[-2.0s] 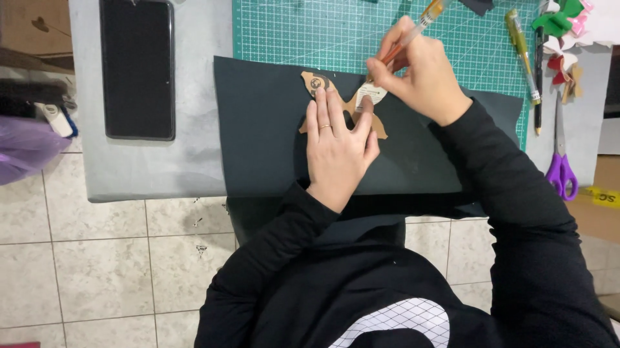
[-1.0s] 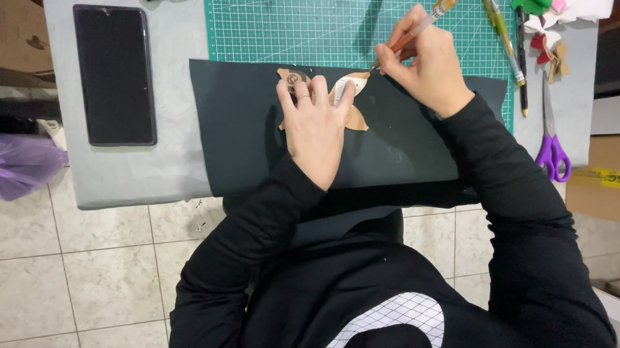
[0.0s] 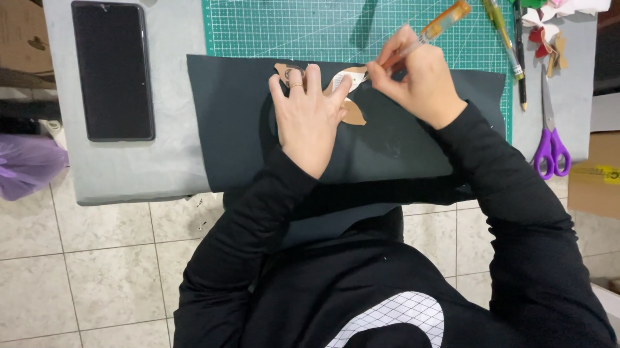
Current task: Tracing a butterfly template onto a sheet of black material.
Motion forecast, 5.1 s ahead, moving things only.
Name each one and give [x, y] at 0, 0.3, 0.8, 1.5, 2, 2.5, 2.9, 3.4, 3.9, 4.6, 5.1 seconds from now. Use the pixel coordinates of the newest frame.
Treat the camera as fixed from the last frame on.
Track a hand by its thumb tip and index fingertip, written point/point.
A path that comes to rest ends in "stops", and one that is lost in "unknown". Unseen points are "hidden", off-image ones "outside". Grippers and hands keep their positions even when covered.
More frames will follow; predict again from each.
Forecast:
orange gel pen: [418, 41] [402, 81] [419, 51] [453, 67] [412, 76] [415, 90] [421, 96] [421, 98] [422, 92] [403, 74] [382, 131]
right hand: [367, 67]/[385, 63] [352, 93]/[371, 81] [366, 76]/[385, 66] [391, 80]/[409, 68] [358, 87]/[375, 77] [366, 98]/[385, 93] [373, 108]/[393, 103] [373, 110]/[393, 105] [373, 104]/[394, 100] [351, 87]/[370, 77] [376, 130]/[358, 118]

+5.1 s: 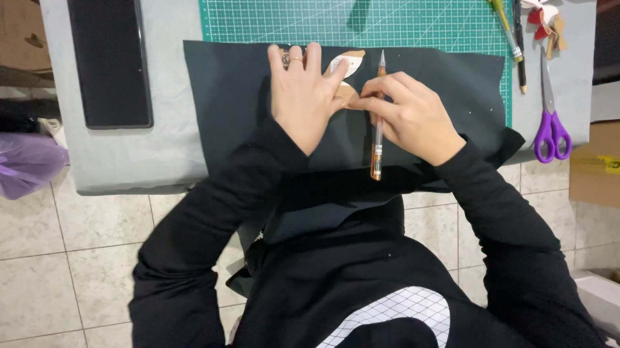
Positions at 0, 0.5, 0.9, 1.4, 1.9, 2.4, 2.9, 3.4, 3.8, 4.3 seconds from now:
orange gel pen: [379, 116] [378, 123] [395, 125] [457, 108] [438, 111] [404, 99] [372, 91] [370, 91] [370, 87] [377, 103]
left hand: [342, 93]/[339, 53] [308, 92]/[351, 96] [306, 94]/[343, 103] [303, 91]/[348, 99] [304, 89]/[347, 94] [300, 92]/[344, 91] [302, 94]/[328, 88] [306, 100]/[331, 85] [306, 104]/[333, 87] [302, 98]/[334, 89]
right hand: [373, 115]/[354, 103] [375, 120]/[358, 111] [377, 120]/[367, 106] [396, 105]/[418, 101] [385, 106]/[403, 107] [352, 103]/[371, 98] [324, 95]/[339, 86] [319, 98]/[334, 90] [318, 99]/[334, 91] [329, 101]/[344, 95]

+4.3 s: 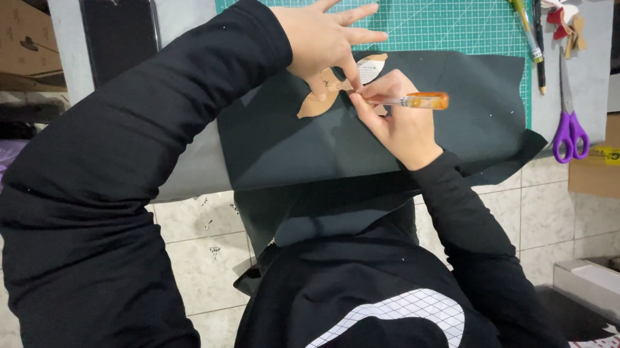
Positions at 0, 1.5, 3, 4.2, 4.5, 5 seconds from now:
orange gel pen: [402, 101] [412, 79] [359, 94] [490, 52] [428, 22] [325, 50]
left hand: [320, 97]/[351, 87] [319, 95]/[349, 85] [314, 99]/[347, 87] [338, 110]/[342, 93] [344, 130]/[342, 92] [363, 130]/[339, 99]
right hand: [352, 100]/[369, 93] [353, 88]/[373, 81] [305, 119]/[322, 103] [434, 54]/[463, 49] [358, 52]/[380, 40] [285, 90]/[299, 74]

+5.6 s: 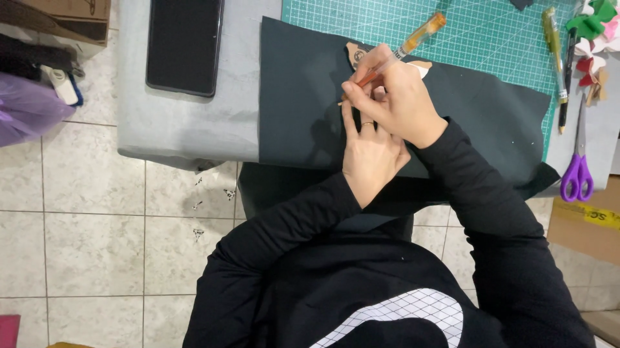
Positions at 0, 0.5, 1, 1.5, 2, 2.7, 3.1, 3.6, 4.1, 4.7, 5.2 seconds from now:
orange gel pen: [395, 56] [395, 53] [399, 43] [409, 38] [430, 36] [410, 41] [390, 49] [434, 86] [408, 90] [407, 93] [402, 91]
left hand: [402, 140]/[389, 103] [402, 140]/[388, 107] [402, 144]/[391, 107] [400, 143]/[393, 101] [400, 143]/[395, 96] [401, 144]/[395, 100] [402, 145]/[395, 105] [404, 139]/[397, 94] [397, 136]/[388, 99] [390, 141]/[383, 101] [360, 97]/[361, 52]
right hand: [345, 89]/[362, 75] [345, 86]/[362, 72] [348, 77]/[365, 64] [362, 63]/[380, 54] [381, 59]/[398, 56] [362, 65]/[380, 57] [343, 86]/[361, 73] [412, 65]/[397, 55] [382, 81]/[384, 55] [382, 81]/[383, 60] [382, 77]/[380, 58]

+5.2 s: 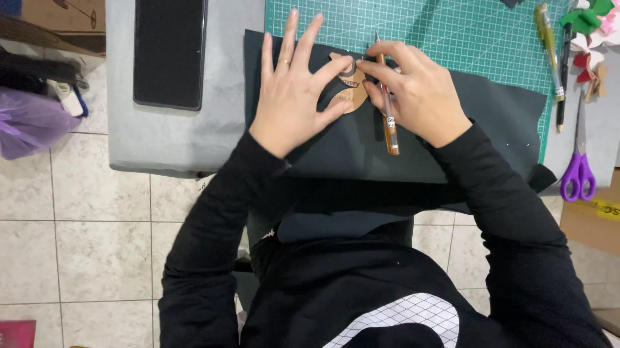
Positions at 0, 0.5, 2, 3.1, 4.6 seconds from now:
orange gel pen: [386, 95] [456, 47] [410, 55] [400, 50] [388, 65]
right hand: [366, 82]/[361, 63] [404, 52]/[414, 30] [363, 76]/[382, 67] [353, 71]/[374, 61] [346, 73]/[367, 65]

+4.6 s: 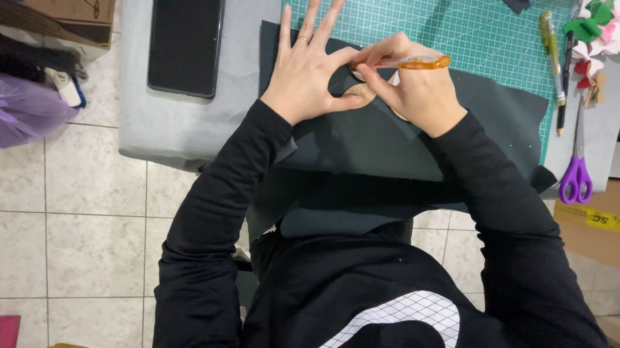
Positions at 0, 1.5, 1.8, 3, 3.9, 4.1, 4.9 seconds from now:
orange gel pen: [402, 63] [395, 20] [396, 20] [441, 10] [578, 186] [558, 186] [553, 175]
cardboard butterfly template: [381, 85] [381, 85] [381, 85] [381, 85] [396, 94] [358, 52] [283, 150]
left hand: [366, 100]/[356, 57] [357, 98]/[364, 64] [355, 99]/[366, 63] [361, 102]/[367, 68] [361, 105]/[344, 93] [311, 53]/[307, 41] [277, 115]/[269, 108]
right hand: [359, 70]/[382, 62] [355, 44]/[370, 33] [351, 46]/[366, 40] [407, 15]/[409, 12] [578, 159]/[585, 151] [528, 170]/[552, 159] [514, 167]/[533, 159]

